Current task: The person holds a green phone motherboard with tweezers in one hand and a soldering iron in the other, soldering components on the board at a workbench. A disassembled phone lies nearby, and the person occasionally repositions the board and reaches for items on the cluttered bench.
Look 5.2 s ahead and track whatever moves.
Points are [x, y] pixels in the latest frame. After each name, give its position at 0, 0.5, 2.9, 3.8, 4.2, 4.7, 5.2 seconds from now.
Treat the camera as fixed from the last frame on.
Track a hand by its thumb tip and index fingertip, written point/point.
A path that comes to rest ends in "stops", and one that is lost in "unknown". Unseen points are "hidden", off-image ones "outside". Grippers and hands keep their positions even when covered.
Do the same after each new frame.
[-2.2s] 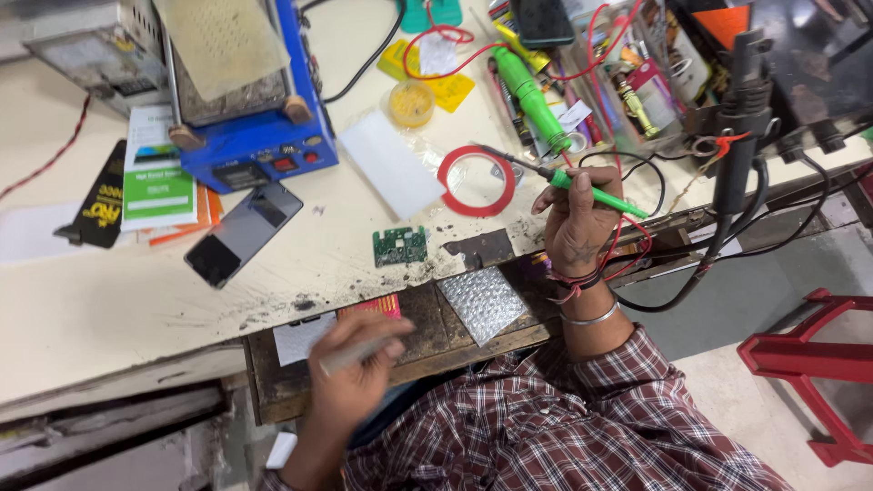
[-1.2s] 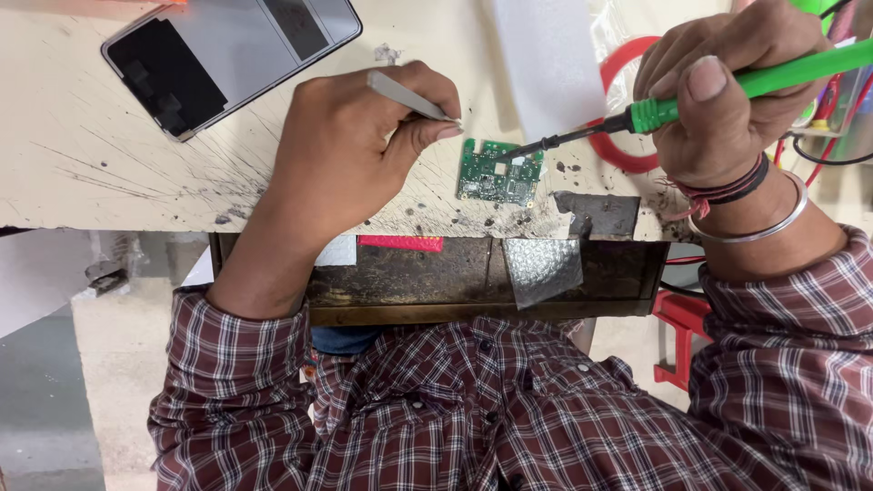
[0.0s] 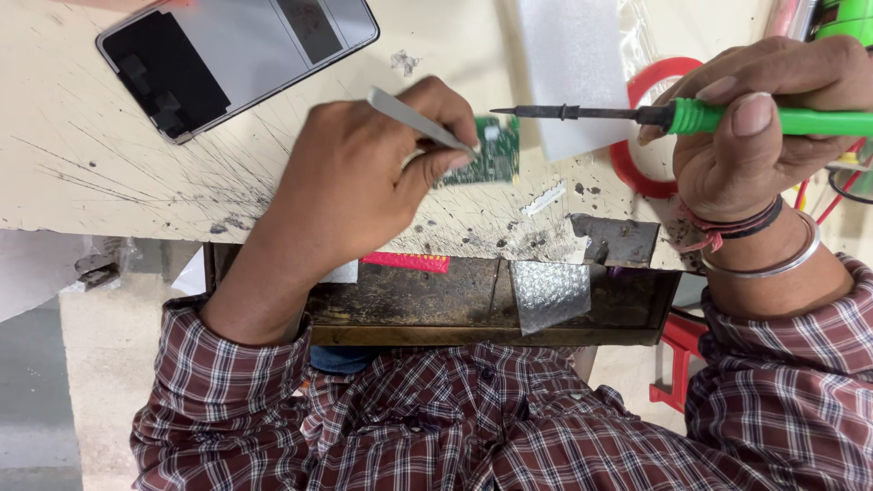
green soldering iron: [698, 117] [711, 117] outside [666, 84] [662, 86] [671, 73] [660, 82]
metal tweezers: [420, 121] [435, 154] hidden [383, 158] [356, 158] [399, 45] [382, 45]
green phone motherboard: [484, 150] [496, 193] [473, 151] [473, 151] [471, 154] [489, 106] [490, 112]
left hand: [472, 153]/[459, 134] [468, 206]/[458, 183] unknown
right hand: [757, 111]/[745, 81] [777, 109]/[758, 86] outside [706, 60]/[704, 38] [696, 71]/[687, 59] [701, 71]/[680, 66] [692, 70]/[663, 74]

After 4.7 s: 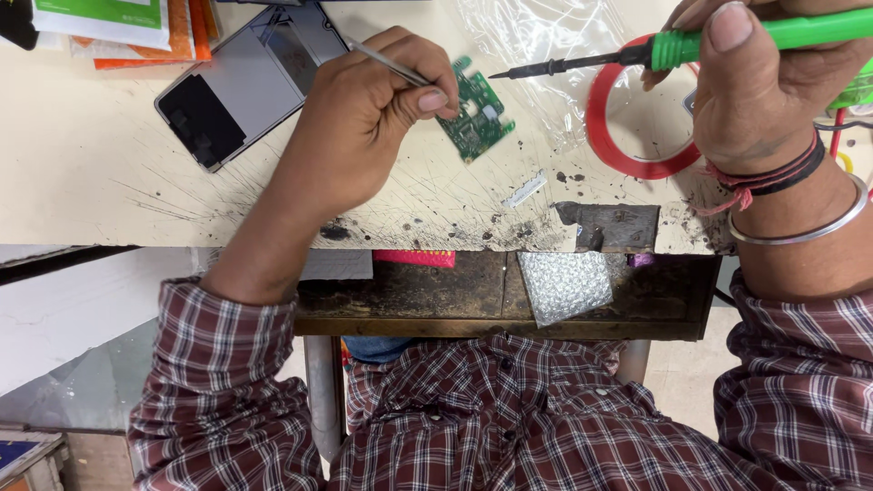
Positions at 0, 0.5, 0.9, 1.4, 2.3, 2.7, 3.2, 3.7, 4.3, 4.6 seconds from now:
green soldering iron: [682, 49] [671, 60] [686, 65] [692, 75] [644, 122] [658, 120] [648, 139] [673, 121] [676, 117] [681, 116]
metal tweezers: [400, 70] [385, 72] [402, 50] [411, 41] [368, 63] [384, 67] [399, 62] [408, 94] [414, 97] [419, 101]
green phone motherboard: [472, 112] [476, 117] [483, 96] [485, 88] [445, 126] [448, 128] [451, 142] stops
left hand: [452, 94]/[443, 105] [429, 93]/[424, 103] [445, 66]/[438, 74] [451, 60]/[444, 60] [412, 82]/[403, 92] [435, 102]/[416, 102] [450, 97]/[429, 91] [452, 124]/[437, 115] [458, 127]/[444, 112] [460, 127]/[445, 111]
right hand: [711, 42]/[695, 40] [699, 43]/[678, 51] [724, 32]/[703, 41] [709, 44]/[702, 58] [623, 110]/[629, 104] [649, 102]/[652, 100] [635, 124]/[641, 119] [666, 102]/[670, 104] [674, 99]/[681, 102] [684, 96]/[688, 99]

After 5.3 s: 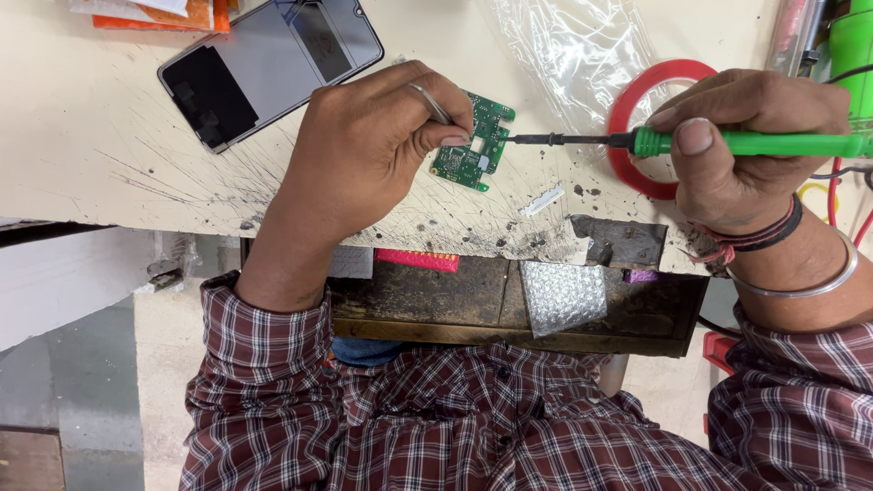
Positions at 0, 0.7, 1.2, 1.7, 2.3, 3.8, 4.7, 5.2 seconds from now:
green soldering iron: [682, 143] [688, 143] [691, 142] [694, 134] stops
metal tweezers: [436, 109] [445, 109] [446, 118] [446, 118] [449, 118] stops
left hand: [474, 131]/[459, 121] [480, 134]/[465, 120] [474, 133]/[469, 117] [470, 130]/[471, 117] [471, 130]/[471, 119] [480, 142]/[479, 132] [479, 141]/[464, 144] [482, 143]/[472, 137]
right hand: [689, 121]/[685, 129] [690, 116]/[687, 132] [697, 115]/[694, 127] [700, 109]/[696, 124] [701, 104]/[698, 121] [694, 106]/[689, 123] [699, 103]/[701, 111] [702, 101]/[704, 110]

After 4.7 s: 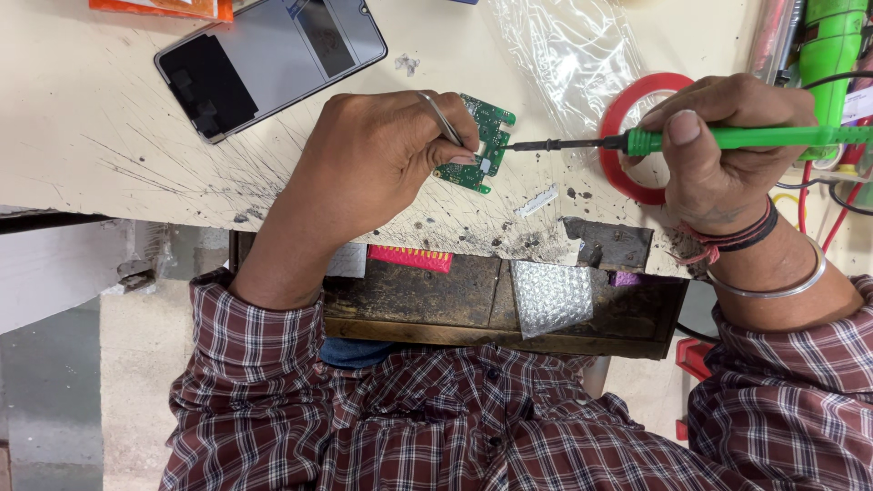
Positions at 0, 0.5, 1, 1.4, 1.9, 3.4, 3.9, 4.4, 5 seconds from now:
left hand: [473, 144]/[458, 147] [475, 147]/[466, 141] [476, 147]/[467, 141] stops

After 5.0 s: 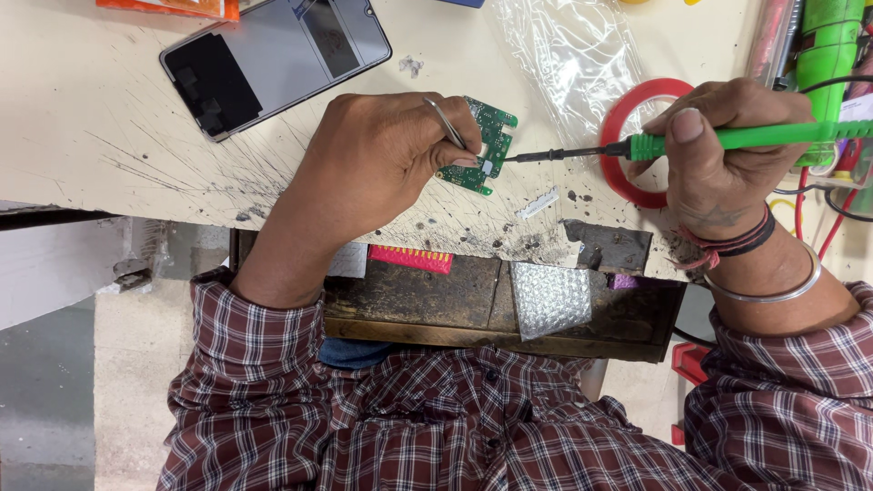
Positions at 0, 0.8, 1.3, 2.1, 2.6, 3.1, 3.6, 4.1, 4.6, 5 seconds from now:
green soldering iron: [678, 143] [679, 139] [686, 129] [685, 130] [683, 126] [649, 104] [635, 116] [642, 136] [658, 144] [661, 144]
metal tweezers: [450, 128] [452, 128] [452, 128] [447, 129] [446, 128] [440, 103] [428, 84] [420, 102] [420, 119] [419, 121]
green phone motherboard: [476, 146] [476, 146] [476, 146] [476, 146] [476, 146] [476, 146] [464, 128] [462, 132] [464, 140] [464, 140]
left hand: [479, 152]/[474, 140] [479, 152]/[476, 139] [479, 152]/[475, 141] [475, 150]/[472, 141] [470, 145]/[470, 140] [461, 129]/[459, 114] [451, 115]/[451, 100] [444, 124]/[447, 118] [454, 141]/[451, 131] [455, 142]/[450, 131]
right hand: [687, 112]/[685, 136] [690, 107]/[685, 134] [699, 95]/[697, 126] [697, 92]/[696, 126] [693, 95]/[692, 123] [634, 81]/[632, 98] [600, 127]/[610, 114] [624, 146]/[628, 136] [641, 149]/[660, 147] [642, 147]/[660, 142]

